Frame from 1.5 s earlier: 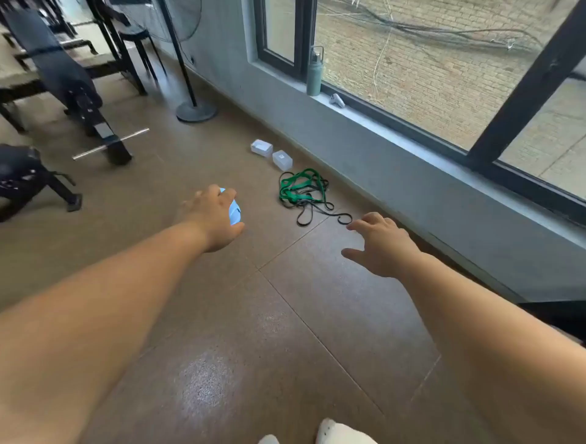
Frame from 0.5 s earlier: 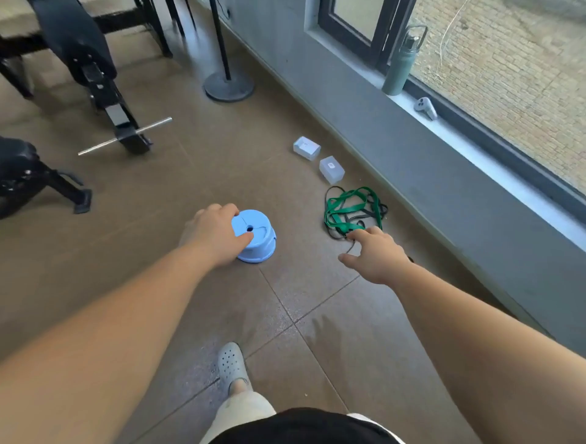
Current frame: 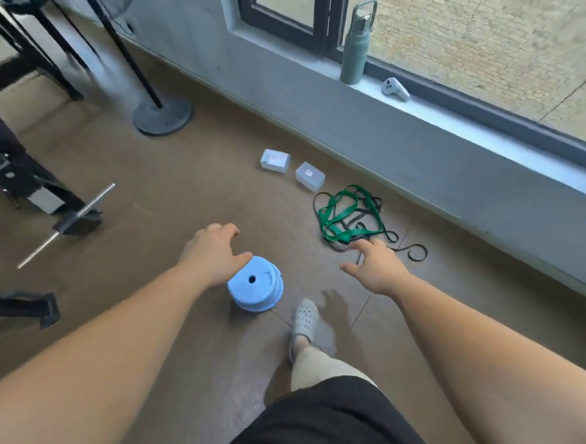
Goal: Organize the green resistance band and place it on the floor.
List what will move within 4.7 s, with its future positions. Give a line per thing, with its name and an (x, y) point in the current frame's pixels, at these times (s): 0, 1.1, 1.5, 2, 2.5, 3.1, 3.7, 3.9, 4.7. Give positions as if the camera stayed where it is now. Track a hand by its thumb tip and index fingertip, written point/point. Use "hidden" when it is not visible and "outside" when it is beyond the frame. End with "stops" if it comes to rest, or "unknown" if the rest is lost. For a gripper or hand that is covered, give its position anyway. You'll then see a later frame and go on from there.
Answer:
green resistance band: (349, 215) (349, 215) (349, 215) (349, 215) (347, 217) (346, 213) (340, 196) (345, 188) (348, 190)
black resistance band: (368, 229) (368, 229) (368, 229) (368, 229) (368, 229) (368, 229) (342, 218) (338, 214) (338, 210)
left hand: (252, 252)/(236, 232) (279, 118)/(282, 114) (325, 141)/(325, 138) (334, 198)/(336, 196) (320, 216)/(329, 212) (323, 209)/(330, 205) (327, 191)/(342, 182) (332, 188)/(347, 172) (342, 179)/(341, 178)
right hand: (339, 262)/(350, 246) (321, 174)/(333, 184) (354, 183)/(362, 192) (341, 207)/(349, 212) (321, 219)/(332, 217) (333, 222)/(336, 212) (342, 195)/(342, 188) (344, 179)/(345, 169) (341, 174)/(349, 170)

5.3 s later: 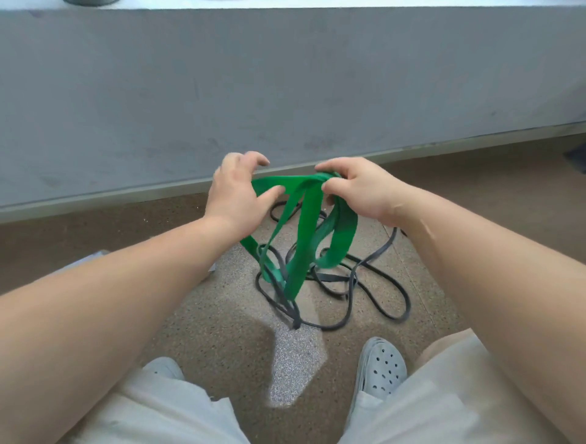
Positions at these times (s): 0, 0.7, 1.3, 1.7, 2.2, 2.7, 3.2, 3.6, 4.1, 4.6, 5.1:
green resistance band: (305, 220) (310, 187) (325, 175) (342, 183) (353, 191) (328, 244) (321, 257) (327, 243) (334, 182) (312, 138) (230, 135)
black resistance band: (337, 279) (341, 276) (341, 276) (341, 276) (345, 273) (333, 273) (327, 278) (318, 269) (316, 284) (308, 284) (308, 284)
left hand: (281, 188)/(268, 170) (259, 191)/(251, 189) (264, 189)/(260, 194) (307, 241)/(307, 193) (302, 268)/(291, 257) (299, 288)/(294, 266) (292, 283)/(288, 282) (264, 280)/(257, 274) (254, 314)/(254, 290) (332, 171)/(255, 104) (233, 145)/(229, 131)
right hand: (325, 185)/(314, 170) (363, 138)/(333, 113) (337, 129)/(336, 132) (344, 107)/(337, 112) (367, 128)/(367, 133) (344, 207)/(351, 212) (340, 228)/(350, 228) (350, 211)/(363, 210) (345, 111)/(350, 113) (310, 36)/(306, 48) (229, 57)/(230, 64)

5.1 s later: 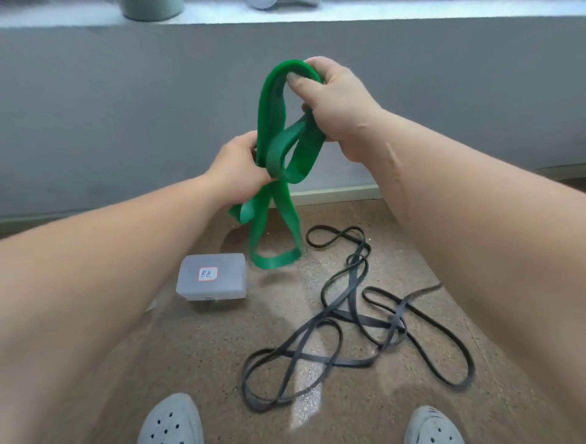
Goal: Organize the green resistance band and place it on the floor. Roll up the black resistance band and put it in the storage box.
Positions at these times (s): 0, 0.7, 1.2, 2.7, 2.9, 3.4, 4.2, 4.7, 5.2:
green resistance band: (279, 160) (252, 228) (267, 242) (270, 325) stops
black resistance band: (353, 320) (353, 320) (353, 320) (449, 295) (450, 312) (366, 374) (374, 377) (396, 407) (394, 432)
left hand: (281, 172)/(279, 157) (245, 246)/(240, 223) (292, 237)/(291, 216) (361, 290)/(350, 292) (340, 296)/(328, 301) (305, 323)/(295, 326) (313, 223)/(313, 239) (366, 311)/(381, 298) (373, 290)/(359, 299)
right hand: (290, 74)/(289, 81) (282, 214)/(288, 207) (339, 305)/(350, 266) (477, 256)/(477, 247) (484, 260)/(484, 251) (392, 360)/(395, 314) (367, 299)/(376, 300) (392, 254)/(394, 252) (372, 270)/(371, 267)

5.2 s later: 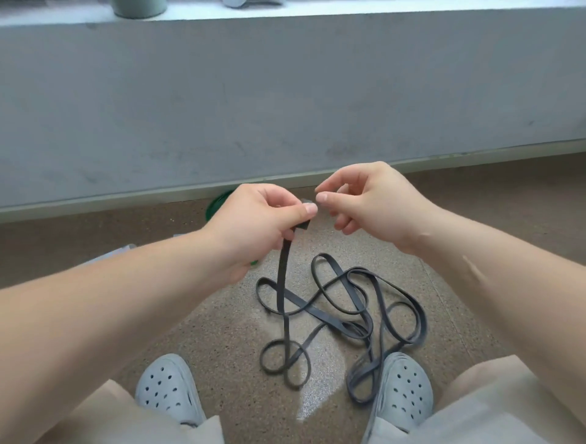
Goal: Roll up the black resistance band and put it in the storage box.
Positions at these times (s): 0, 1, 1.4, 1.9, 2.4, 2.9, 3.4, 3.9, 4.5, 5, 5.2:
black resistance band: (339, 316) (337, 315) (338, 317) (340, 308) (338, 306) (331, 306) (307, 310) (318, 300) (318, 302) (322, 300) (323, 300)
left hand: (317, 208)/(308, 217) (312, 197)/(316, 195) (315, 194)/(319, 195) (310, 182)/(311, 190) (313, 182)/(311, 183) (302, 194)/(302, 187) (276, 174)/(266, 164) (287, 177)/(273, 174) (287, 184)/(273, 174) (289, 184)/(290, 151) (293, 182)/(288, 167)
right hand: (319, 197)/(320, 198) (314, 196)/(321, 216) (315, 196)/(323, 213) (327, 179)/(321, 197) (321, 182)/(318, 191) (310, 191)/(312, 186) (284, 163)/(282, 163) (290, 177)/(292, 178) (294, 177)/(289, 172) (297, 172)/(297, 172) (295, 176)/(297, 175)

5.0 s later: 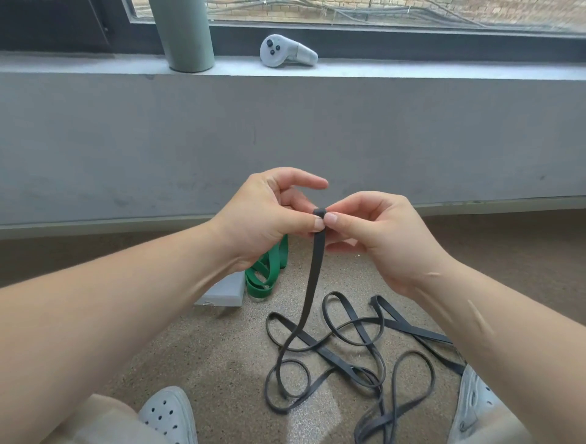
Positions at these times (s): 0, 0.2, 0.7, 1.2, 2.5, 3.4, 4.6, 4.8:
left hand: (319, 229)/(322, 199) (322, 227)/(320, 214) (328, 217)/(315, 204) (335, 222)/(324, 218) (326, 222)/(309, 213) (324, 214)/(324, 207) (344, 225)/(317, 212) (330, 210)/(322, 211)
right hand: (327, 219)/(327, 219) (324, 222)/(327, 221) (331, 207)/(337, 214) (329, 212)/(349, 217) (326, 222)/(323, 213) (330, 216)/(337, 215) (329, 213)/(333, 210) (335, 211)/(336, 205)

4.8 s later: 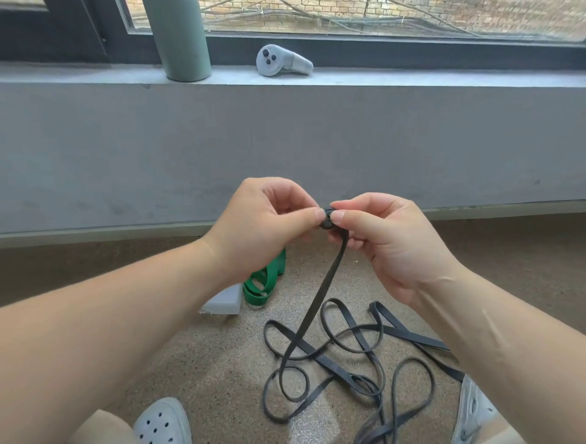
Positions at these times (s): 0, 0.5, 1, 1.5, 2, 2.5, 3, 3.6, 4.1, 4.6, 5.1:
black resistance band: (344, 350) (341, 349) (341, 347) (339, 347) (338, 346) stops
left hand: (325, 218)/(317, 218) (318, 224)/(326, 202) (322, 220)/(306, 209) (313, 224)/(318, 204) (322, 220)/(310, 212) (311, 209)/(309, 199) (302, 226)/(303, 213) (308, 210)/(319, 189) (311, 216)/(312, 207) (311, 224)/(307, 214) (313, 212)/(314, 180)
right hand: (330, 219)/(331, 212) (327, 216)/(332, 216) (326, 214)/(328, 205) (322, 217)/(323, 214) (326, 216)/(330, 205) (322, 212)/(327, 205) (323, 220)/(320, 209) (321, 215)/(328, 207) (322, 214)/(328, 209) (327, 218)/(323, 206) (323, 215)/(332, 208)

